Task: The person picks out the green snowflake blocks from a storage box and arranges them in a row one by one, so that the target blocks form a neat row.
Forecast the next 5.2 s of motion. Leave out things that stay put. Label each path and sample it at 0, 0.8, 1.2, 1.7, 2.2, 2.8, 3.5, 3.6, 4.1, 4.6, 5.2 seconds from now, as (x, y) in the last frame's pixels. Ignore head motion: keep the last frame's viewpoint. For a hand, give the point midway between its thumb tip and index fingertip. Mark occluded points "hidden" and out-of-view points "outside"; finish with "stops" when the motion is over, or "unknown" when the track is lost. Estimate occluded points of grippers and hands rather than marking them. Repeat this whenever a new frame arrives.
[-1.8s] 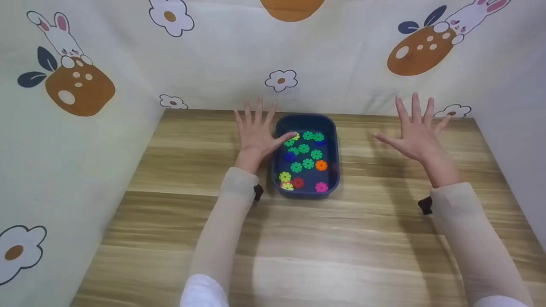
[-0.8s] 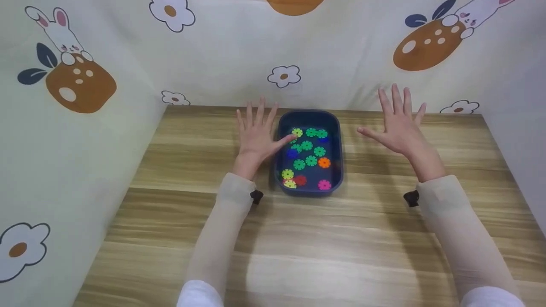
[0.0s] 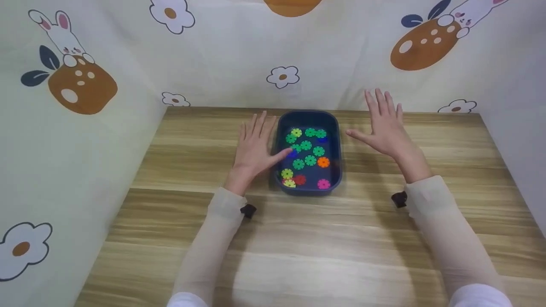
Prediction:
green snowflake block: (306, 146) (306, 146) (306, 146) (306, 146) (306, 146) (304, 147) (294, 157) (292, 159) (285, 166) (281, 172) (282, 178)
blue snowflake block: (292, 155) (292, 155) (292, 155) (292, 155) (292, 155) (292, 155) (287, 162) (286, 162) (286, 167) (287, 173) (290, 174)
left hand: (280, 136) (281, 158) (278, 165) stops
right hand: (353, 114) (337, 120) (328, 121) (315, 129) (297, 141) (293, 153) (287, 160) (286, 162) (287, 165) (283, 169) (281, 179)

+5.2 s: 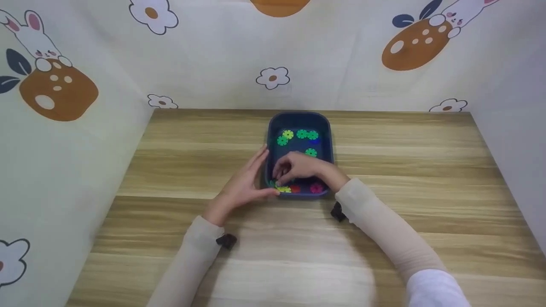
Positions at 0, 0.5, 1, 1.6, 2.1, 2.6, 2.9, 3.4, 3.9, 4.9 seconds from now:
green snowflake block: (274, 182) hidden hidden (279, 164) (287, 154) (296, 144) (303, 137) (319, 126) (340, 119) (349, 136)
right hand: (272, 183) (273, 191) (274, 186) (276, 162) (284, 151) (295, 140) (302, 135) (319, 124) (341, 119) (350, 135)

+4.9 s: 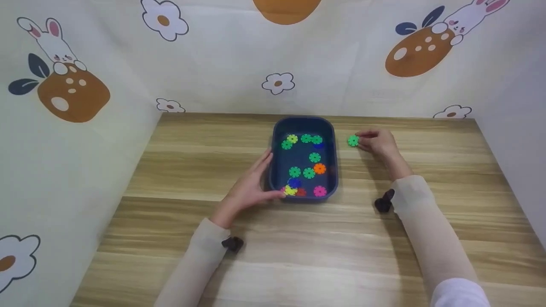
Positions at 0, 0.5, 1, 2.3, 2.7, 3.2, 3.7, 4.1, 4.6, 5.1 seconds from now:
green snowflake block: (287, 145) (287, 145) (287, 145) (287, 145) (287, 145) (287, 145) (287, 145) (287, 145) (285, 160) (286, 165)
right hand: (354, 140) (357, 139) (357, 135) (338, 125) (327, 124) (310, 128) (293, 136) (286, 142) (282, 162) (283, 167)

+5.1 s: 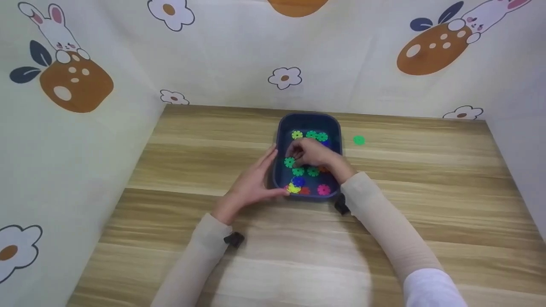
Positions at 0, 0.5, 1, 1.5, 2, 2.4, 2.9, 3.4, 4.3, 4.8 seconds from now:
green snowflake block: (290, 162) (289, 164) (289, 159) (288, 149) (296, 138) (315, 128) (336, 125) (360, 125) (373, 136) (372, 139)
right hand: (287, 164) (285, 160) (285, 156) (286, 145) (296, 134) (315, 126) (338, 122) (362, 124) (374, 136) (373, 140)

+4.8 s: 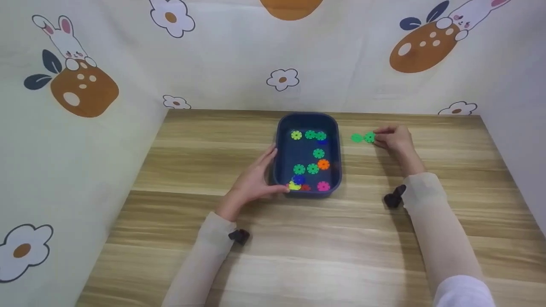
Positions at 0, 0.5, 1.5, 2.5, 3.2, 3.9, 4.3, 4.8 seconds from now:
right hand: (371, 137) (371, 137) (372, 131) (360, 128) (347, 129) (315, 137) (296, 149) (294, 163)

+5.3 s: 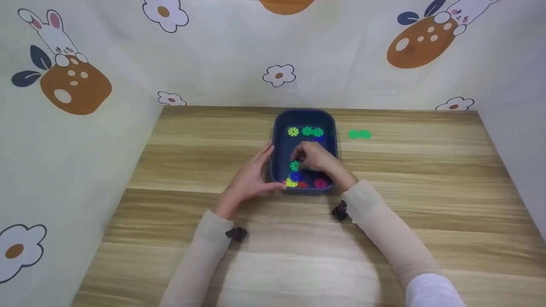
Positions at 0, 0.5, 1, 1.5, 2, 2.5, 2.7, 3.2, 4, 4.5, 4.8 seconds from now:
green snowflake block: (294, 165) (293, 168) (291, 164) (291, 158) (300, 148) (312, 138) (318, 134) (332, 125) (358, 116) (371, 115) (375, 116)
right hand: (293, 167) (291, 167) (289, 163) (289, 155) (298, 145) (312, 135) (318, 131) (332, 123) (359, 115) (373, 114) (377, 117)

